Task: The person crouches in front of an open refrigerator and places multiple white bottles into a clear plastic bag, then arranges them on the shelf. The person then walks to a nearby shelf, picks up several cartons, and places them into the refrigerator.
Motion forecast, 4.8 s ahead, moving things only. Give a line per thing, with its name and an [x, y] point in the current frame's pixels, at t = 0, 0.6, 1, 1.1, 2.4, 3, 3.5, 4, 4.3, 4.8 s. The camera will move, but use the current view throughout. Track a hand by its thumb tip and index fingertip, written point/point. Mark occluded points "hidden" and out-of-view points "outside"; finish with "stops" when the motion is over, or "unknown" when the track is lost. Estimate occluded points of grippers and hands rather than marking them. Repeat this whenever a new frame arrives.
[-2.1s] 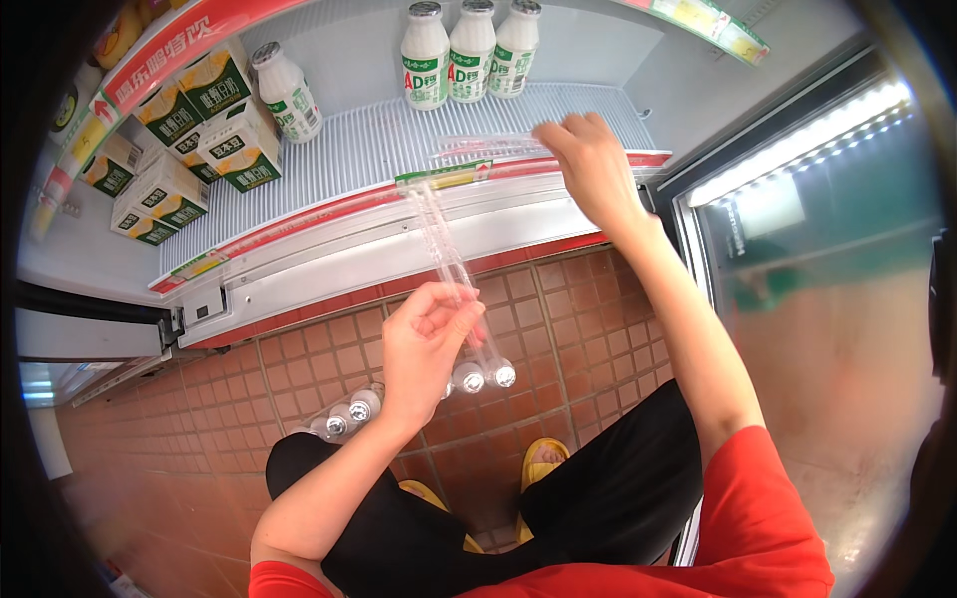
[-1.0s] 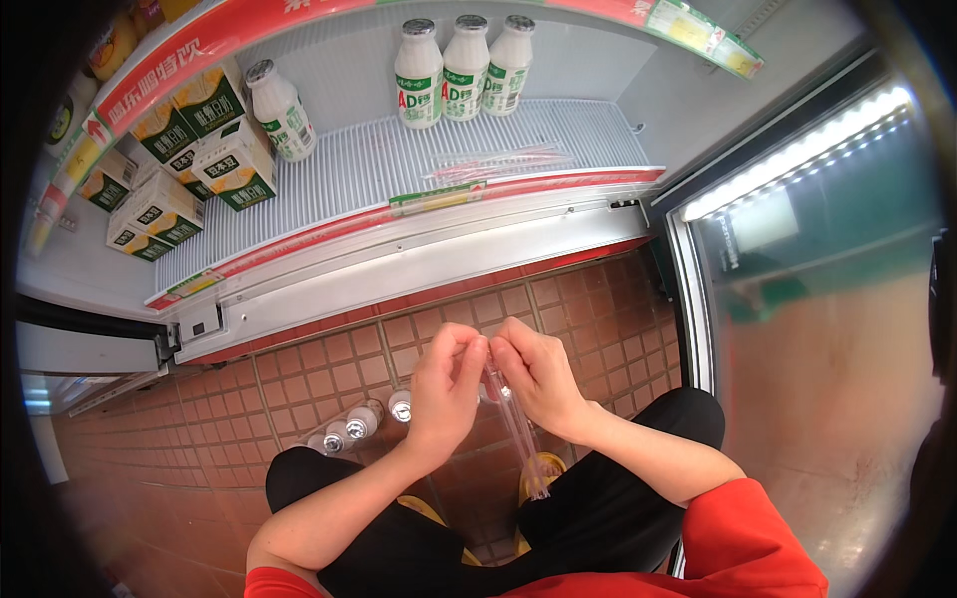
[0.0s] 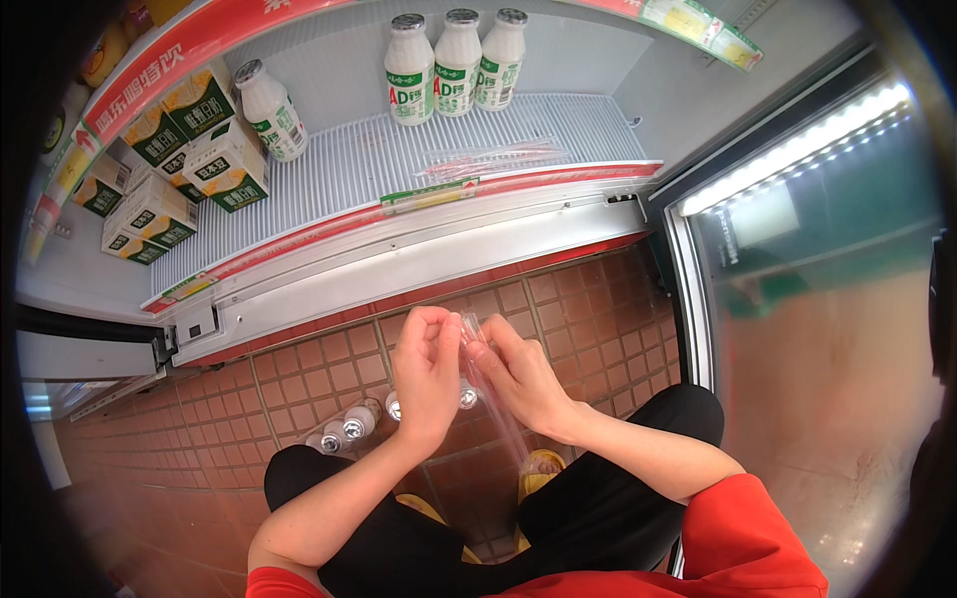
clear wrapped straw: [490, 396] [491, 375] [482, 359] [481, 351] [469, 315] [464, 296] [461, 297] [459, 291] [452, 277] [460, 122]
clear wrapped straw: [501, 393] [513, 375] [495, 355] [494, 348] [480, 311] [490, 289] [492, 285] [506, 274] [532, 252] [484, 155]
left hand: [452, 317]/[456, 320] [482, 337]/[481, 337] [466, 323]/[467, 324] [481, 328]/[479, 331] [475, 324]/[474, 324] [489, 332]/[484, 330] [492, 337]/[489, 339] [491, 335]/[489, 334] [481, 326]/[481, 324] [412, 155]/[412, 149]
right hand: [476, 342]/[485, 353] [489, 331]/[498, 332] [484, 333]/[495, 342] [489, 331]/[499, 343] [493, 324]/[504, 334] [496, 324]/[505, 331] [496, 330]/[507, 335] [507, 321]/[515, 333] [529, 298]/[530, 319] [526, 150]/[518, 143]

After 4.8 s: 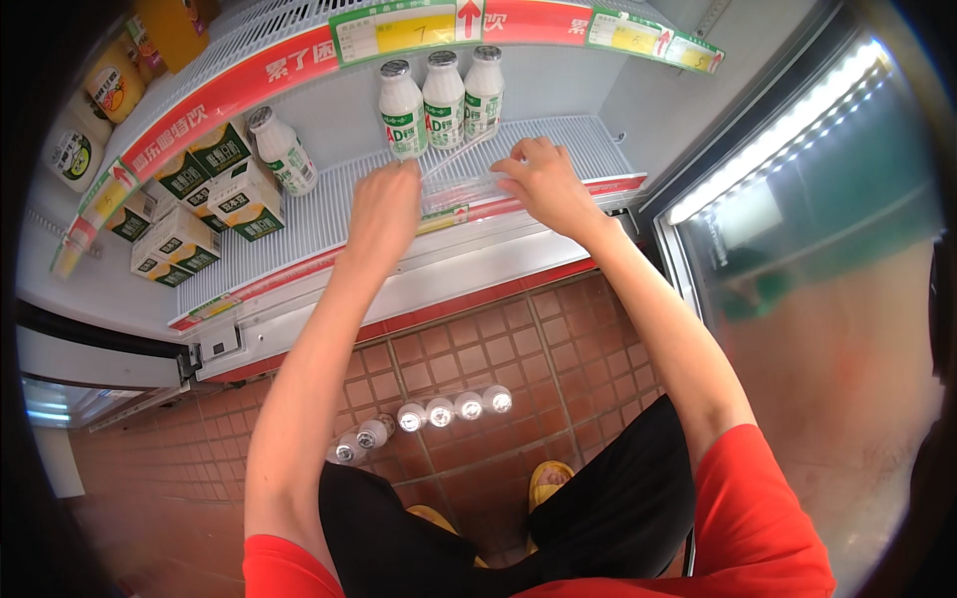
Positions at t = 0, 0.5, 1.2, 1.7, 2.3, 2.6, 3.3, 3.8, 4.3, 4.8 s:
white AD milk bottle: [411, 417] [411, 417] [409, 393] [413, 369] [438, 396] [442, 397] [437, 390] [441, 372] [411, 331] [430, 331]
white AD milk bottle: [440, 411] [440, 411] [438, 391] [441, 401] [448, 433] [461, 430] [458, 441] [479, 424] [438, 383] [454, 401]
white AD milk bottle: [468, 405] [468, 405] [466, 388] [463, 441] [468, 459] [474, 453] [472, 491] [500, 482] [450, 451] [449, 480]
white AD milk bottle: [496, 399] [496, 399] [499, 376] [492, 476] [484, 480] [487, 475] [493, 542] [529, 534] [471, 514] [445, 549]
clear plastic shrink wrap: [455, 408] [455, 408] [446, 392] [451, 422] [456, 435] [460, 434] [472, 468] [507, 457] [470, 444] [468, 470]
left hand: [414, 186]/[414, 181] [457, 186]/[457, 170] [415, 422]/[407, 383] [414, 410]/[399, 395] [458, 436]/[409, 414] [459, 433]/[397, 393] [401, 400]/[438, 396] [420, 427]/[463, 409] [386, 390]/[425, 369] [412, 398]/[443, 399]
right hand: [516, 176]/[509, 169] [541, 174]/[535, 164] [458, 399]/[453, 375] [486, 408]/[477, 404] [468, 412]/[496, 350] [501, 380]/[501, 343] [496, 418]/[457, 390] [465, 348]/[466, 332] [435, 296]/[442, 281] [408, 327]/[407, 332]

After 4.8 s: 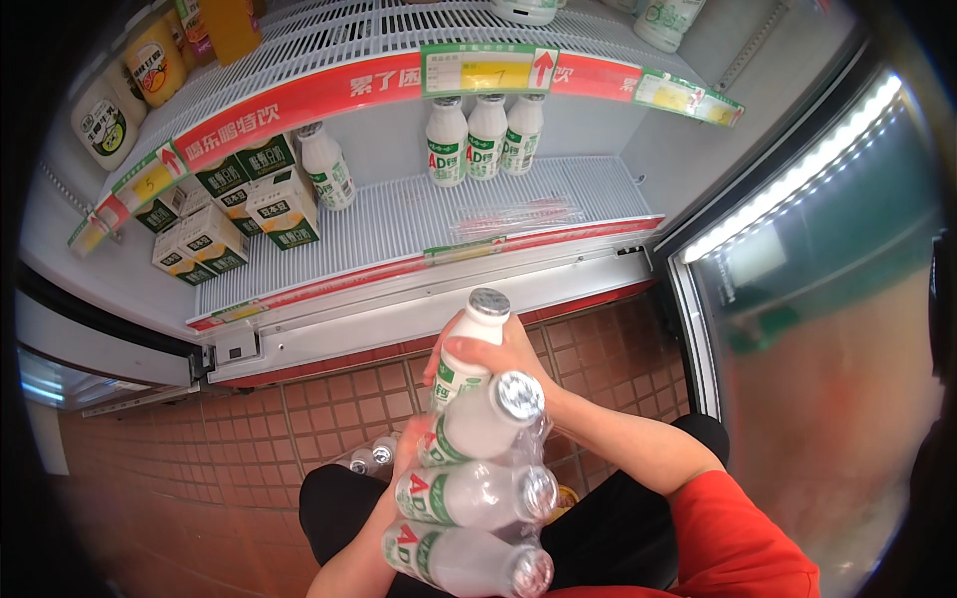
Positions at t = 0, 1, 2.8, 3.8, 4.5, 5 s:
white AD milk bottle: [468, 353] [490, 364] [510, 140] [489, 140] stops
white AD milk bottle: [481, 420] [510, 446] [522, 477] [566, 157] [526, 136] [526, 136]
white AD milk bottle: [476, 495] [494, 517] [496, 529] [531, 563] [479, 474] [461, 415]
white AD milk bottle: [467, 562] [473, 572] [488, 572] [497, 589] [494, 527] [479, 469]
clear plastic shrink wrap: [493, 486] [522, 507] [523, 469] [567, 507] [477, 454] [453, 399]
strip of wrapped straws: hidden hidden [503, 424] [537, 488] [452, 417] [427, 360]
left hand: [437, 417]/[467, 418] [450, 438]/[487, 439] [463, 480]/[505, 449] [520, 515]/[548, 520] [432, 447]/[471, 448] [416, 446]/[424, 414]
right hand: [448, 348]/[443, 353] [480, 343]/[474, 352] [494, 143]/[522, 111] [576, 124]/[593, 124] [535, 490]/[502, 455] [536, 423]/[498, 381]

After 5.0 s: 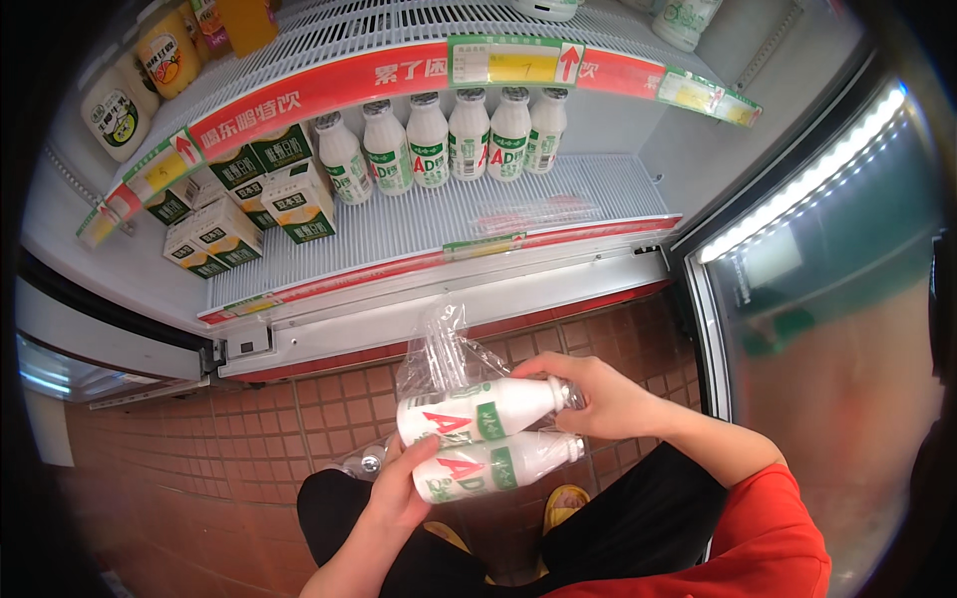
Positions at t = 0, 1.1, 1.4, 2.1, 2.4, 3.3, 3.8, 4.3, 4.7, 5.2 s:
white AD milk bottle: [481, 411] [623, 168] [586, 134] stops
white AD milk bottle: [495, 466] [523, 521] [499, 477] [496, 441] [496, 448] [536, 353] [622, 134] [611, 132] stops
clear plastic shrink wrap: [471, 396] [557, 436] [515, 396] [455, 392] [470, 389] [419, 371] [460, 410] [515, 444] [500, 471] [503, 482]
strip of wrapped straws: [446, 356] [509, 411] [458, 388] [424, 387] [397, 385] [358, 422] [391, 366] [488, 379] [548, 365] [534, 450]
left hand: [433, 443]/[441, 411] [485, 478]/[515, 440] [449, 452]/[469, 408] [461, 456]/[494, 412] [451, 479]/[476, 416] [429, 407]/[452, 398] [438, 415]/[451, 413] [503, 442]/[512, 442] [510, 462]/[500, 463] [510, 384]/[509, 380]
right hand: [555, 420]/[518, 378] [635, 132]/[628, 136] [592, 99]/[593, 98] [542, 393]/[522, 377] [535, 368]/[531, 364] [565, 285]/[549, 302] [629, 99]/[637, 94] [512, 350]/[509, 359] [555, 326]/[552, 328] [522, 388]/[529, 399]

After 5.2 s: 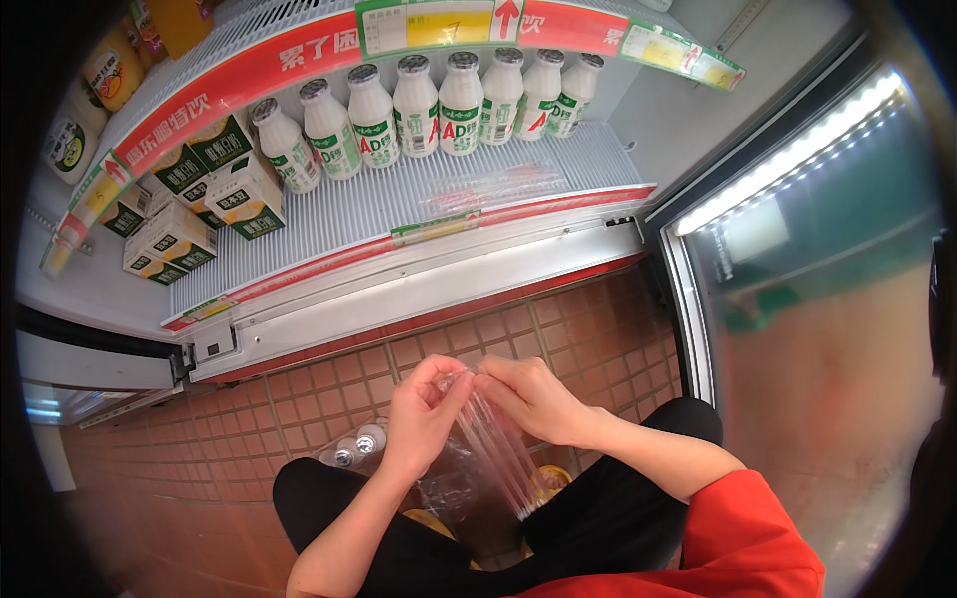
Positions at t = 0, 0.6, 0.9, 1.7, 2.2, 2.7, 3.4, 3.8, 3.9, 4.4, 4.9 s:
strip of wrapped straws: [496, 446] [494, 450] [484, 417] [471, 404] [452, 395] [457, 377] [450, 375] [444, 376] [433, 371] [443, 345] [428, 351]
clear wrapped straw: hidden hidden hidden hidden hidden hidden hidden [473, 352] [454, 353] [471, 326] [487, 300]
left hand: [468, 376]/[468, 371] [453, 372]/[455, 368] [465, 374]/[465, 368] [458, 376]/[457, 370] [455, 378]/[452, 371] [473, 391]/[470, 384] [467, 382]/[464, 378] [459, 378]/[460, 370] [445, 367]/[449, 362] [477, 381]/[473, 376] [469, 379]/[466, 369]
right hand: [480, 380]/[490, 390] [471, 379]/[480, 394] [476, 372]/[485, 385] [475, 375]/[484, 376] [474, 379]/[480, 378] [482, 374]/[489, 389] [479, 373]/[488, 390] [480, 369]/[487, 388] [476, 368]/[482, 386] [485, 371]/[487, 384] [497, 356]/[497, 375]

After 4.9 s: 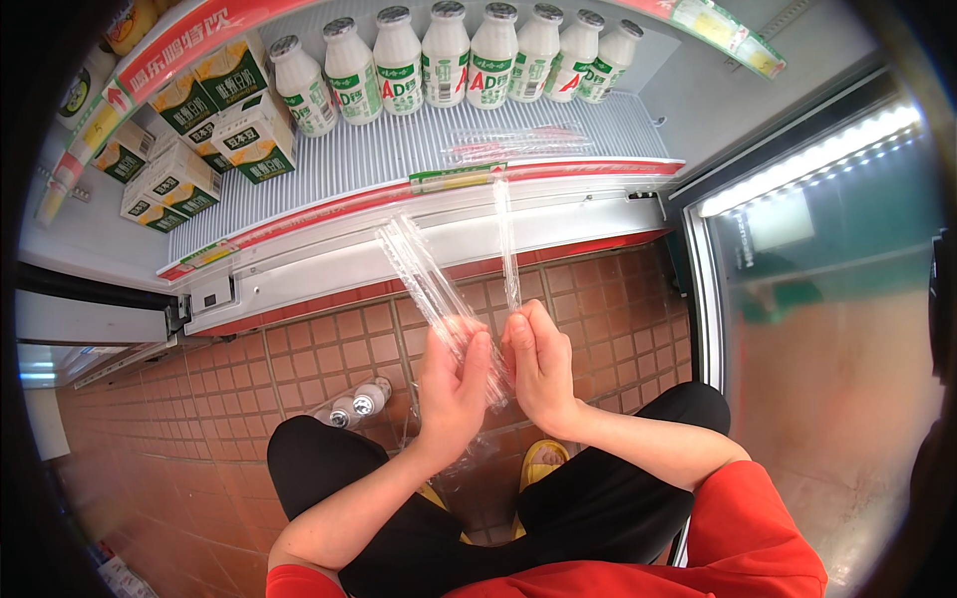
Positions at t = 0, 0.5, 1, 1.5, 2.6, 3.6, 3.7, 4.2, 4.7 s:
strip of wrapped straws: [441, 306] [439, 296] [470, 300] [461, 305] [486, 416] [461, 357] [470, 348] [468, 345] [458, 312]
clear wrapped straw: [508, 257] [529, 147] [540, 168] [505, 131] hidden hidden hidden hidden hidden
clear wrapped straw: hidden hidden hidden hidden hidden hidden hidden [486, 324] [474, 303]
left hand: [483, 340]/[480, 329] [473, 329]/[470, 319] [498, 341]/[495, 328] [490, 343]/[489, 332] [465, 334]/[467, 333] [438, 314]/[441, 313] [461, 332]/[459, 328] [472, 339]/[468, 336] [466, 325]/[464, 326]
right hand: [515, 318]/[513, 338] [576, 168]/[576, 169] [567, 173]/[574, 166] [519, 124]/[532, 121] [475, 330]/[492, 350] [469, 332]/[476, 348] [476, 326]/[483, 340] [481, 330]/[488, 339] [479, 327]/[484, 332]

